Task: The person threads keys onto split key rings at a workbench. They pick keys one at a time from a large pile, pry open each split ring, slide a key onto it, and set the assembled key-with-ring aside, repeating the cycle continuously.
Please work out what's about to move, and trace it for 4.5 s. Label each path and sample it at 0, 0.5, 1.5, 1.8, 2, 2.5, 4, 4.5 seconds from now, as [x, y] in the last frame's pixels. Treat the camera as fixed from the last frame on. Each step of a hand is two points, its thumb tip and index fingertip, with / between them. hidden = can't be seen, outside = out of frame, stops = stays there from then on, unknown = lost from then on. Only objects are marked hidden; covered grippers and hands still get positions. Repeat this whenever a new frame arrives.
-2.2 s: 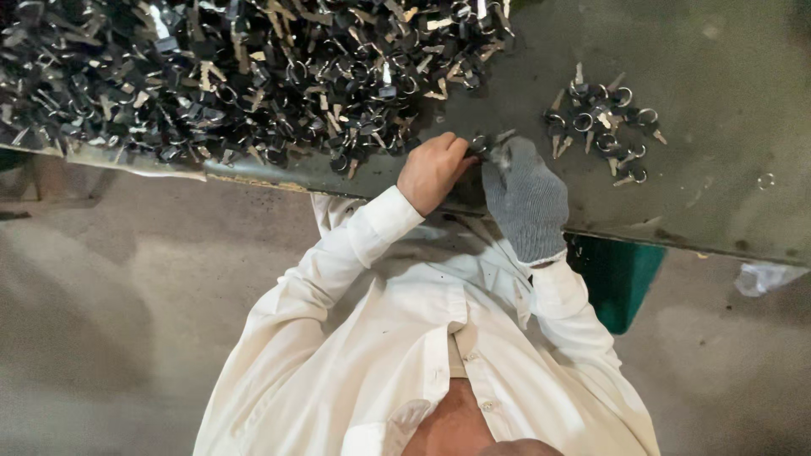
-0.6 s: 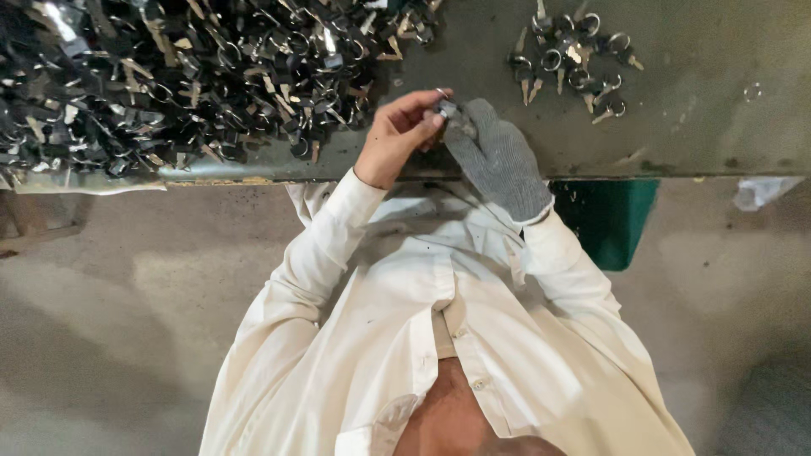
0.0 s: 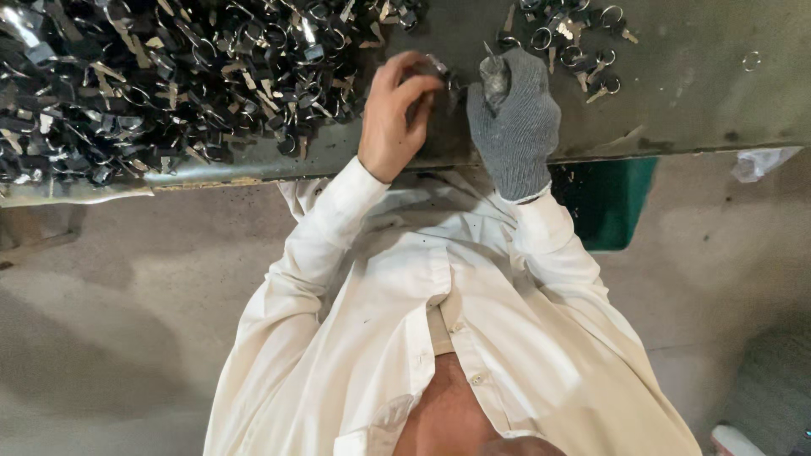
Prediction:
small blade tool with wrapped handle: [494, 76] [496, 79] [436, 105] [443, 101] [439, 103] [434, 98] [491, 99] [451, 118]
black-headed keys on ring: hidden [404, 83] [422, 87] [422, 85] [423, 84] [418, 87] [452, 55] [436, 74]
left hand: [421, 103]/[433, 78] [397, 95]/[401, 69] [406, 115]/[408, 96] [406, 114]/[407, 96] [407, 116]/[411, 97] [406, 113]/[407, 89] [416, 89]/[422, 59] [418, 110]/[426, 80]
right hand: [464, 92]/[490, 68] [483, 94]/[508, 60] [427, 117]/[447, 102] [436, 116]/[454, 102] [434, 113]/[452, 100] [432, 118]/[449, 98] [468, 110]/[492, 95] [449, 134]/[465, 109]

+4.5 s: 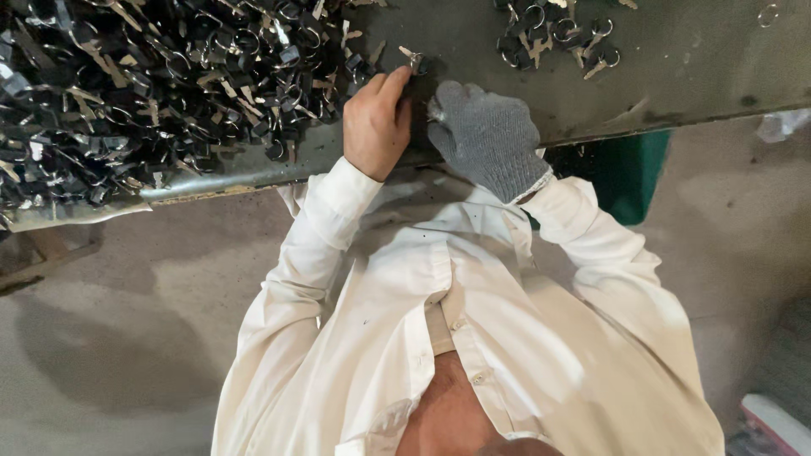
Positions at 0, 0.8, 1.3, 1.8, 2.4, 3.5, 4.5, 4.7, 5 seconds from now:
small blade tool with wrapped handle: [436, 110] [460, 82] [472, 58] [434, 97] [436, 98] [424, 90] [429, 109] [434, 112] [464, 85]
black-headed keys on ring: [417, 65] [430, 85] [430, 87] [422, 75] [418, 69] [416, 78] [416, 79] [416, 91] [433, 80]
left hand: [402, 104]/[408, 72] [421, 113]/[417, 86] [412, 107]/[410, 74] [408, 101]/[406, 90] [402, 95]/[402, 78] [398, 112]/[403, 96] [403, 110]/[407, 70] [407, 106]/[417, 79] [410, 119]/[416, 81]
right hand: [436, 127]/[449, 100] [439, 105]/[463, 74] [464, 75]/[480, 44] [433, 109]/[450, 95] [434, 107]/[451, 91] [428, 105]/[442, 88] [424, 124]/[441, 102] [425, 124]/[440, 93] [442, 96]/[464, 73]

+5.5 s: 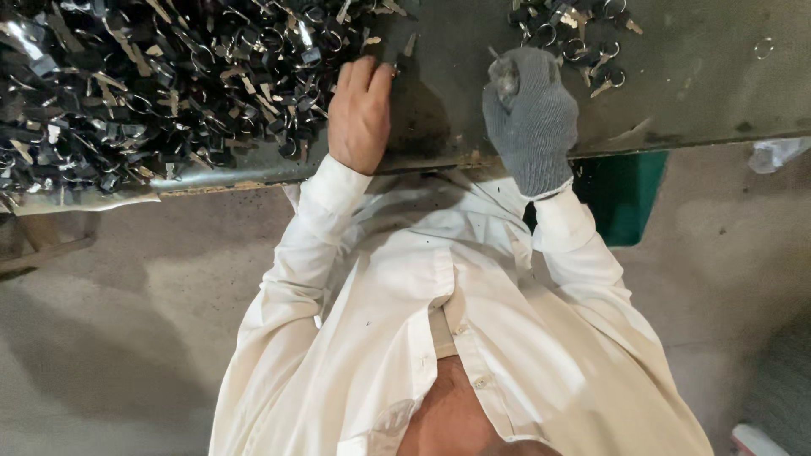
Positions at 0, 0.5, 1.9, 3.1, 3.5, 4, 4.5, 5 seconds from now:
small blade tool with wrapped handle: [504, 76] [449, 110] [447, 105] [460, 108] [469, 101] [448, 109] [446, 102] [447, 110]
black-headed keys on ring: [483, 81] [519, 75] stops
black-headed keys on ring: [399, 63] [429, 88] [432, 90] [428, 83] [441, 112] [435, 90] [429, 84] [438, 89]
left hand: [385, 91]/[389, 65] [420, 110]/[413, 94] [413, 118]/[418, 100] [428, 111]/[423, 74] [432, 124]/[438, 97] [415, 119]/[416, 99] [414, 114]/[412, 95] [416, 117]/[422, 96]
right hand: [482, 85]/[503, 59] [445, 120]/[458, 101] [439, 118]/[458, 101] [439, 121]/[459, 99] [448, 127]/[470, 75] [446, 120]/[466, 93] [438, 118]/[456, 90] [437, 122]/[454, 97]

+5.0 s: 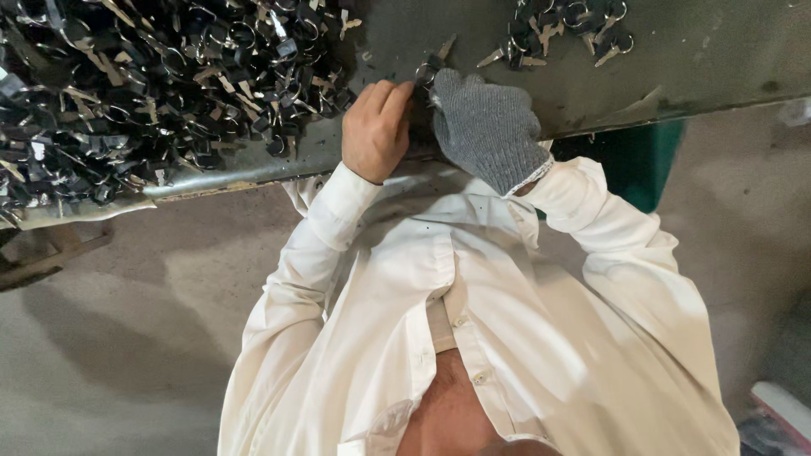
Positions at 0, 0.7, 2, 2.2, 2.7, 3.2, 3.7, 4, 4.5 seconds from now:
small blade tool with wrapped handle: [435, 98] [428, 98] [448, 90] [442, 88] [468, 75] [441, 94] [427, 88] [439, 104] [467, 81]
black-headed keys on ring: hidden hidden hidden [323, 91] [391, 83] [423, 79] [419, 70] [416, 80] [432, 79]
left hand: [403, 106]/[408, 84] [397, 111]/[401, 96] [394, 128]/[405, 91] [354, 116]/[337, 83] [390, 105]/[397, 76] [408, 99]/[402, 77] [401, 104]/[404, 87] [412, 99]/[408, 68] [408, 111]/[425, 76]
right hand: [425, 111]/[442, 83] [423, 109]/[438, 81] [434, 106]/[454, 76] [431, 105]/[445, 70] [451, 95]/[467, 49] [434, 106]/[446, 80] [424, 101]/[437, 70] [432, 118]/[445, 79] [441, 110]/[461, 67]

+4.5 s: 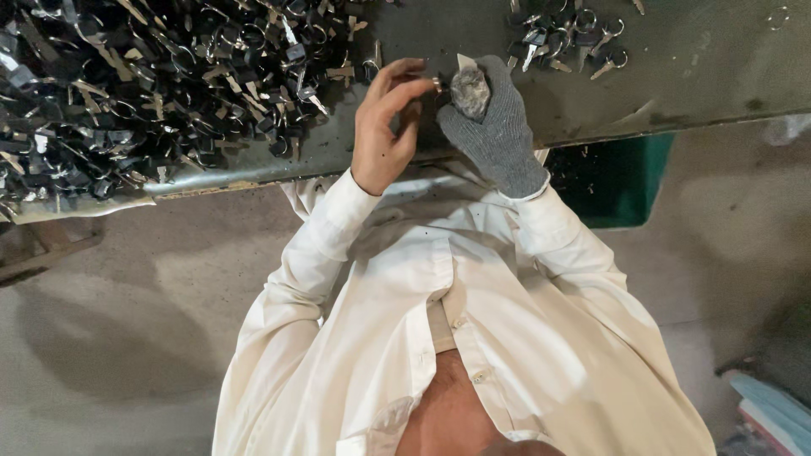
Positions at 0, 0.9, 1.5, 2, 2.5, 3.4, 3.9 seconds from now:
small blade tool with wrapped handle: [469, 89] [431, 86] [434, 104] [476, 93] [476, 89] [477, 81] [445, 105]
black-headed keys on ring: [436, 85] [421, 79] [414, 68] [441, 109] hidden hidden hidden
black-headed keys on ring: [373, 66] [373, 66] [373, 66] [373, 66] [377, 74] [422, 95] [422, 73]
left hand: [412, 115]/[430, 81] [408, 106]/[409, 91] [409, 97]/[402, 66] [437, 126]/[442, 97] [365, 91]/[371, 58] [421, 112]/[423, 93] [411, 103]/[408, 88]
right hand: [443, 115]/[464, 75] [433, 93]/[451, 74] [432, 113]/[443, 86] [445, 113]/[469, 65] outside [456, 115]/[477, 60] [447, 117]/[455, 90]

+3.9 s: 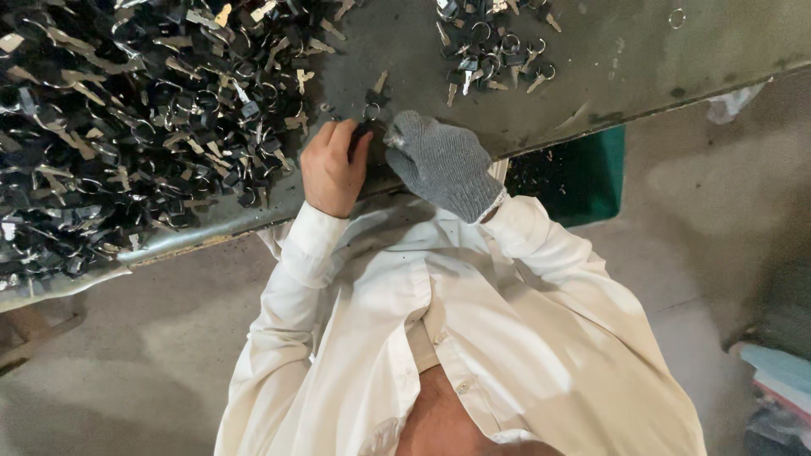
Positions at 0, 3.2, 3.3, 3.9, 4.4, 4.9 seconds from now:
small blade tool with wrapped handle: [394, 136] hidden hidden [476, 56] [585, 139] [498, 4]
small bunch of ringed keys: [494, 44] [494, 44] [494, 44] [505, 15] hidden hidden
left hand: [365, 138]/[359, 125] [365, 124]/[363, 98] [365, 126]/[365, 99] [360, 142]/[358, 118] stops

